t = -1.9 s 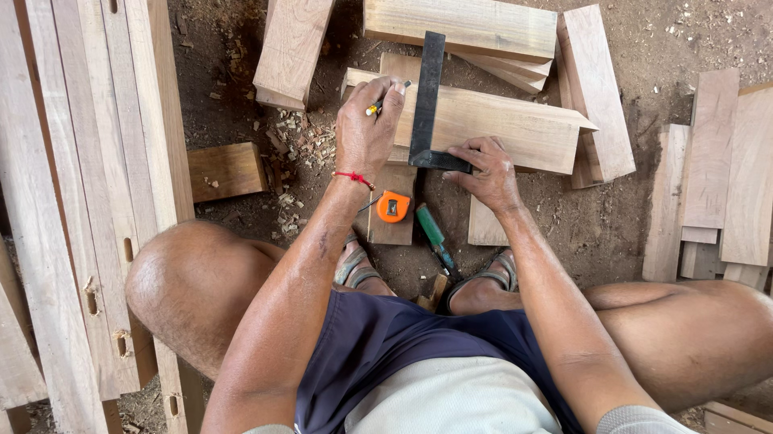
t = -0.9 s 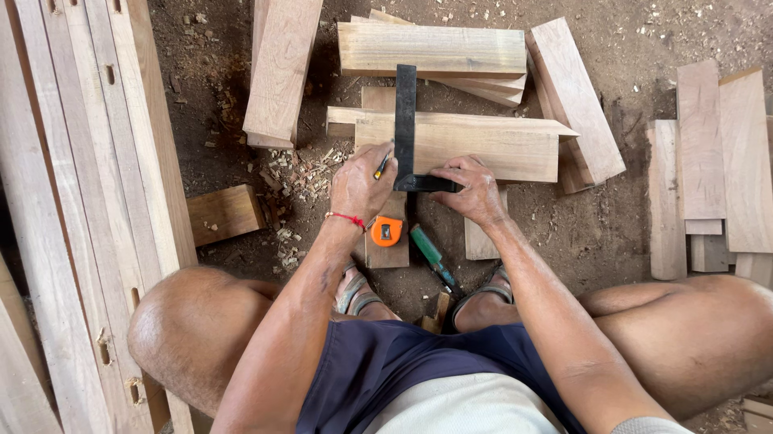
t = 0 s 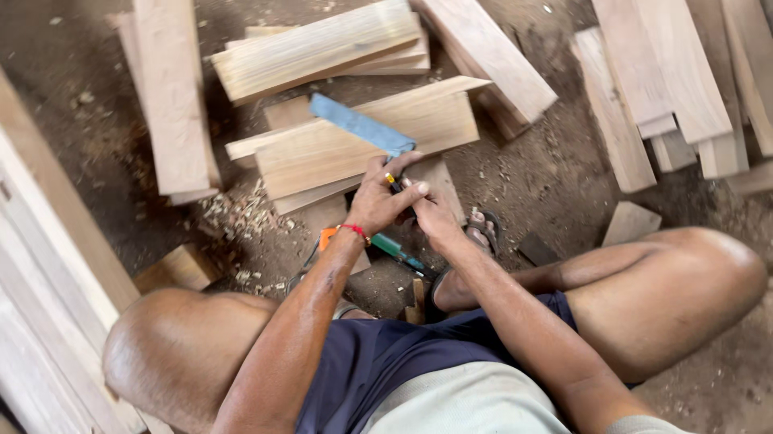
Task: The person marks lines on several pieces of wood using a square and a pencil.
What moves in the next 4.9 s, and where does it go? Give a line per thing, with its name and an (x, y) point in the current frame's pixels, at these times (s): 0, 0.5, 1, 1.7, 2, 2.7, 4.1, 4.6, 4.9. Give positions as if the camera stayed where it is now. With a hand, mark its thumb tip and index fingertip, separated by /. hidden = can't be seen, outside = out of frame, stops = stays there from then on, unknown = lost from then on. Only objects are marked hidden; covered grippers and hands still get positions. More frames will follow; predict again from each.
black metal try square: (372, 131) (409, 127) (419, 116) (417, 114) (415, 113) (415, 111) (460, 172) (452, 181) (445, 180)
dark pencil with yellow end: (394, 183) (581, 183) (473, 209) (468, 207) (485, 189) (456, 139) (469, 193) (461, 196) (454, 193)
short pale wooden plank: (367, 147) (367, 147) (367, 147) (367, 147) (367, 147) (367, 147) (365, 128) (148, 35) (135, 66)
left hand: (422, 188)/(417, 156) (404, 200)/(425, 165) (402, 195)/(429, 157) (400, 195)/(428, 157) (400, 193)/(426, 156) (401, 193)/(426, 155) (366, 173)/(330, 110) (177, 88)/(8, 7) (150, 83)/(16, 5)
right hand: (411, 181)/(398, 191) (574, 162)/(549, 162) (462, 199)/(452, 199) (458, 199)/(453, 197) (471, 181)/(474, 176) (443, 138)/(447, 124) (454, 200)/(452, 199) (449, 201)/(447, 203) (447, 198)/(444, 202)

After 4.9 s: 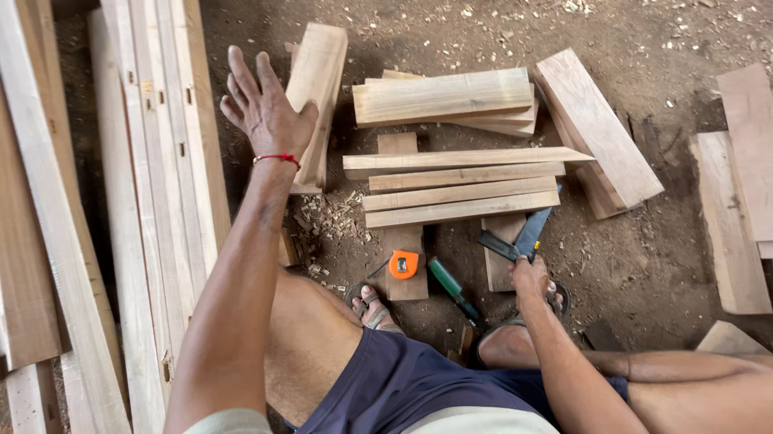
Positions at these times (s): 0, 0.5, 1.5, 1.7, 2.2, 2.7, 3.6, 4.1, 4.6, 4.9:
black metal try square: (527, 239) (517, 231) (516, 225) (519, 229) (514, 234) (512, 218) (587, 205) (500, 182) (492, 162) (497, 163)
dark pencil with yellow end: (533, 253) (524, 243) (513, 237) (516, 238) (513, 238) (512, 228) (593, 253) (521, 247) (558, 255) (517, 273)
short pale wooden plank with grey streaks: (442, 96) (442, 96) (442, 96) (440, 82) (433, 94) (444, 151) (439, 173) (442, 183) stops
left hand: (311, 107)/(257, 51) (353, 118)/(328, 94) (430, 145)/(418, 101) (431, 130)/(412, 78) (417, 129)/(406, 78) (424, 189)/(408, 135) (434, 212)/(420, 147) (477, 238)/(505, 211) (467, 226)/(493, 195) (471, 229)/(499, 198)
right hand: (524, 256)/(520, 260) (515, 243)/(516, 252) (496, 240)/(508, 254) (498, 241)/(510, 254) (495, 242)/(511, 254) (498, 232)/(515, 240) (565, 240)/(571, 244) (512, 226)/(507, 224) (584, 240)/(548, 249) (504, 260)/(504, 266)

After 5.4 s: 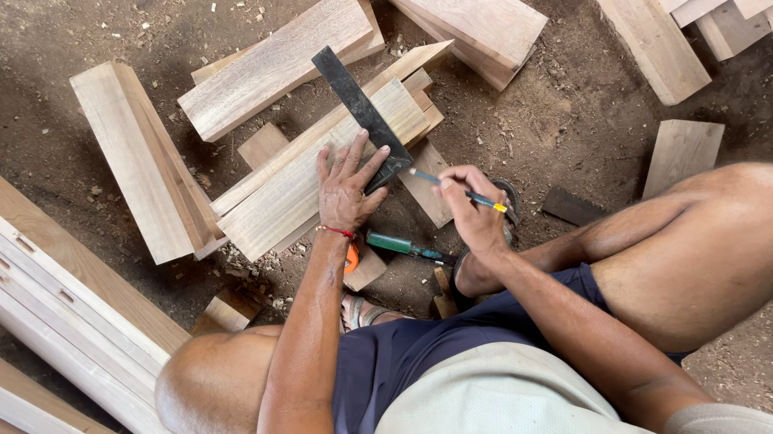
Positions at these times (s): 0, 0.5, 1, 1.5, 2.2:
black metal try square: (364, 111) (365, 109) (366, 110) (383, 119) (372, 110)
dark pencil with yellow end: (458, 190) (460, 178) (450, 168) (430, 136) (464, 150)
left hand: (384, 194)/(388, 150) (386, 192)/(389, 149) (385, 192)/(391, 148) (402, 188)/(401, 143) (393, 169)/(390, 131)
right hand: (446, 182)/(443, 180) (448, 173)/(446, 165) (435, 167)/(435, 155) (416, 136)/(414, 123) (441, 158)/(440, 146)

